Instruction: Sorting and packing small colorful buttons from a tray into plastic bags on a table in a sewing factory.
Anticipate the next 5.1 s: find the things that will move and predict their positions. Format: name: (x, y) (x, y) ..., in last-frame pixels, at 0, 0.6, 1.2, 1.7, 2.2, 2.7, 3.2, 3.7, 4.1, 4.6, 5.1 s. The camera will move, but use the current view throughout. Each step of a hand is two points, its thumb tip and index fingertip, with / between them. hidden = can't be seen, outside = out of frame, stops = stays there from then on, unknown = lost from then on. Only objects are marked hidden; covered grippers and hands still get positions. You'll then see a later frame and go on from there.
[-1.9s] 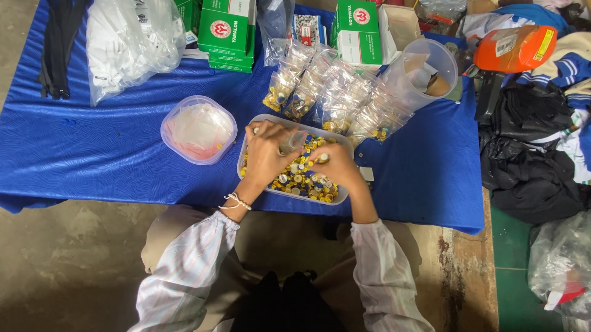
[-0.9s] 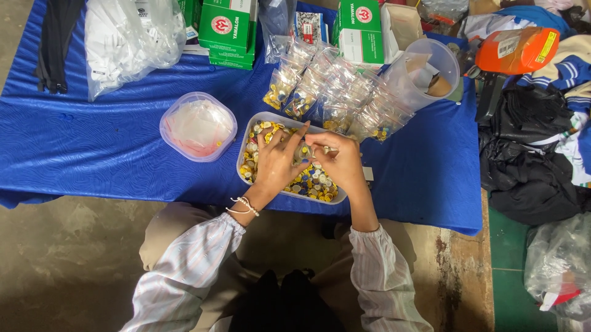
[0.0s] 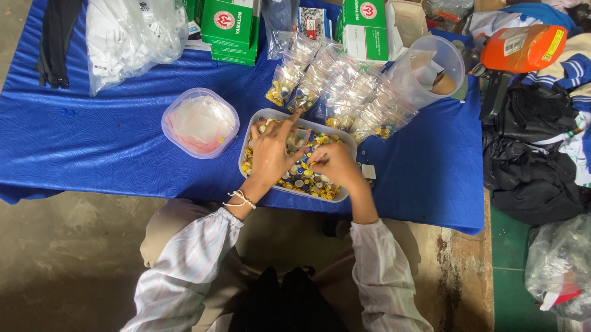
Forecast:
small clear zip bag: (297, 141) (306, 152) (306, 152) (313, 155) (379, 170) (417, 127) (383, 130) stops
small clear zip bag: hidden hidden hidden hidden hidden hidden hidden hidden (278, 127) (299, 136) (308, 138)
left hand: (303, 149)/(299, 114) (308, 158)/(311, 126) (310, 152)/(310, 126) (311, 155)/(311, 149) (315, 162)/(314, 130) (300, 140)/(303, 120) (191, 97)/(191, 95) (191, 117)/(188, 114) (262, 125)/(272, 128) (295, 139)/(298, 123) (317, 148)/(312, 131)
right hand: (309, 168)/(307, 160) (315, 146)/(311, 135) (307, 152)/(310, 145) (321, 146)/(324, 135) (399, 136)/(399, 145) (429, 116)/(425, 118) (392, 122)/(392, 120) (402, 127)/(402, 121) (331, 153)/(327, 140) (317, 142)/(314, 137) (322, 141)/(318, 139)

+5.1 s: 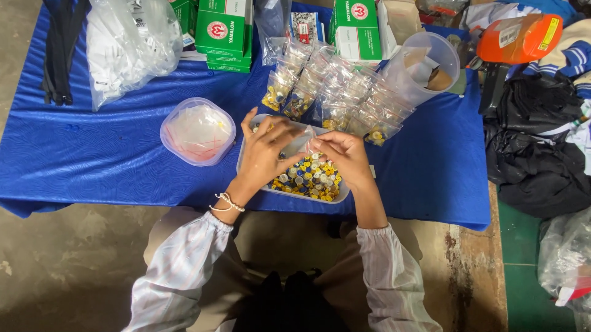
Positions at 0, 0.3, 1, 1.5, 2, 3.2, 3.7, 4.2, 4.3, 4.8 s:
small clear zip bag: (301, 141) (303, 144) (303, 144) (305, 148) (300, 152) (288, 145) (298, 156) (295, 149) (292, 145) (292, 141)
left hand: (310, 150)/(303, 134) (308, 141)/(302, 149) (307, 162)/(304, 124) (305, 148)/(303, 142) (306, 160)/(303, 139) (298, 155)/(292, 136) (308, 164)/(299, 149) (304, 160)/(295, 140) (302, 155)/(292, 135) (301, 155)/(292, 132)
right hand: (315, 143)/(312, 141) (308, 146)/(306, 139) (306, 149)/(302, 140) (299, 151)/(303, 143) (304, 150)/(302, 142) (303, 174)/(303, 168) (307, 152)/(306, 140) (321, 164)/(318, 156) (300, 179)/(311, 167) (296, 184)/(295, 179)

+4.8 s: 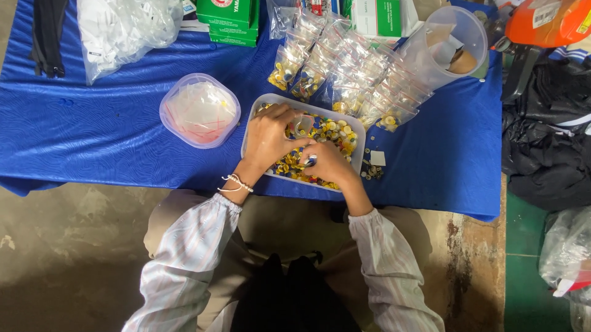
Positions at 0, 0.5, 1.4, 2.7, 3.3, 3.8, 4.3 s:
small clear zip bag: (301, 124) (308, 140) (302, 131) (307, 129) (320, 125) (402, 121) (392, 123)
handful of colorful buttons: (310, 160) (328, 135) hidden hidden hidden hidden hidden
left hand: (310, 140)/(301, 115) (316, 150)/(311, 129) (310, 143)/(302, 119) (316, 134)/(301, 128) (318, 142)/(315, 137) (310, 137)/(317, 126) (207, 87)/(215, 74)
right hand: (303, 170)/(301, 165) (318, 139)/(315, 125) (302, 168)/(304, 164) (310, 160)/(313, 116) (325, 127)/(316, 118) (419, 116)/(416, 110) (405, 116)/(402, 117)

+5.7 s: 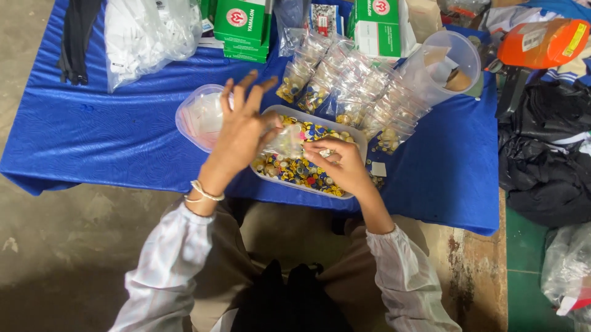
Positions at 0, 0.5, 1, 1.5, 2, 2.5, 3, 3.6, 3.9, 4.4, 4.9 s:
small clear zip bag: (286, 142) (327, 133) (309, 126) (313, 147) (319, 143) (285, 124) (297, 133) (311, 147) (308, 146) (308, 139) (296, 130)
handful of colorful buttons: hidden hidden hidden hidden hidden hidden (311, 163) (327, 146) (325, 142) hidden hidden
left hand: (279, 131)/(278, 130) (317, 140)/(318, 149) (311, 137)/(303, 146) (303, 136)/(305, 135) (321, 139)/(316, 139) (298, 128)/(295, 105) (300, 137)/(301, 116) (318, 153)/(315, 142) (315, 150)/(313, 139) (315, 144)/(309, 112) (305, 135)/(307, 115)
right hand: (306, 154)/(304, 147) (314, 145)/(317, 144) (328, 136)/(316, 132) (312, 151)/(314, 139) (317, 145)/(321, 138) (279, 172)/(286, 151) (303, 172)/(300, 164) (323, 149)/(324, 140) (318, 145)/(322, 135) (324, 160)/(326, 153) (302, 177)/(302, 176)

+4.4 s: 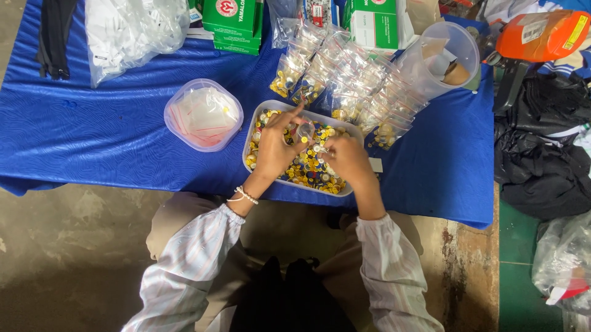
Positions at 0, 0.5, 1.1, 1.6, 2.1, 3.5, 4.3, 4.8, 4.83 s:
small clear zip bag: (304, 134) (291, 124) (314, 144) (306, 135) (288, 119) (309, 140) (315, 146) (414, 155) (428, 153)
left hand: (311, 139)/(304, 106) (301, 130)/(302, 109) (319, 151)/(318, 130) (312, 141)/(310, 120) (298, 128)/(292, 100) (315, 147)/(312, 126) (315, 150)/(313, 137) (313, 154)/(312, 123) (313, 152)/(311, 123)
right hand: (320, 155)/(322, 148) (297, 172)/(298, 171) (320, 132)/(323, 121) (331, 134)/(328, 126) (281, 174)/(280, 165) (325, 133)/(320, 124) (320, 144)/(317, 141) (439, 139)/(449, 138) (450, 138)/(461, 137)

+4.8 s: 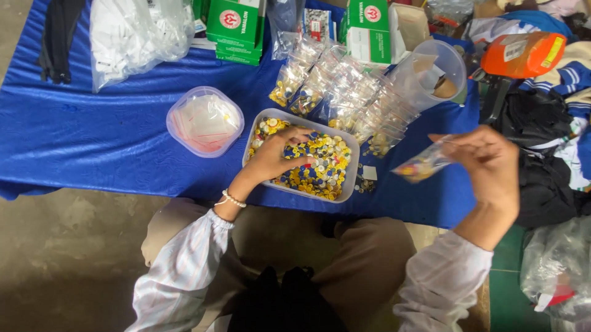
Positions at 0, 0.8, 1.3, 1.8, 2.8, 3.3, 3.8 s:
small clear zip bag: (424, 162) (420, 125) stops
small clear zip bag: hidden hidden hidden hidden (315, 145) (323, 124) (338, 139)
left hand: (314, 160)/(312, 133) (295, 139)/(298, 120) (206, 130)/(199, 104) (208, 143)/(205, 133) (314, 141)/(322, 140) (313, 140)/(312, 139) (310, 139)/(316, 139)
right hand: (443, 149)/(453, 149) (426, 110)/(433, 110) (438, 142)/(439, 147) (367, 200)/(372, 202) (315, 147)/(318, 137) (317, 146)/(316, 133) (339, 136)/(355, 122)

